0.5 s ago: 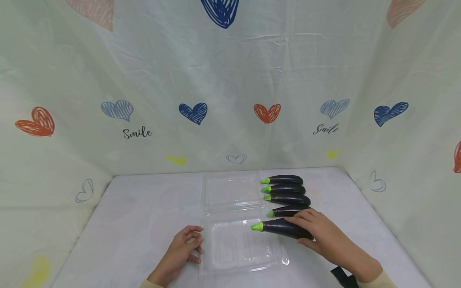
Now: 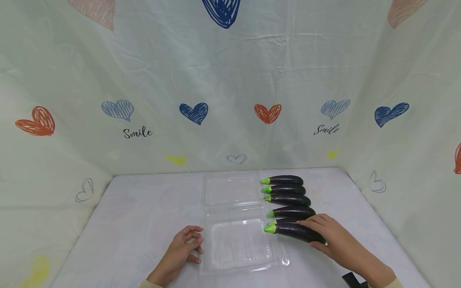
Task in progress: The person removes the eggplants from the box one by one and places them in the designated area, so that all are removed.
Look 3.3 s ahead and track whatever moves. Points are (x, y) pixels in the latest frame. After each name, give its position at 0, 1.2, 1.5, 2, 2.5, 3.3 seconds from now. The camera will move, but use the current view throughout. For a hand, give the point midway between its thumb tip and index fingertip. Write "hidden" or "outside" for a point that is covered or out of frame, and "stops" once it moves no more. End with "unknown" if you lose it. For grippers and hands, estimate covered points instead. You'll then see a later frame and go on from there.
dark purple eggplant with green stem: (297, 232) (307, 236) (303, 239) (299, 241) stops
right hand: (303, 238) (315, 243) (310, 245) (306, 246) stops

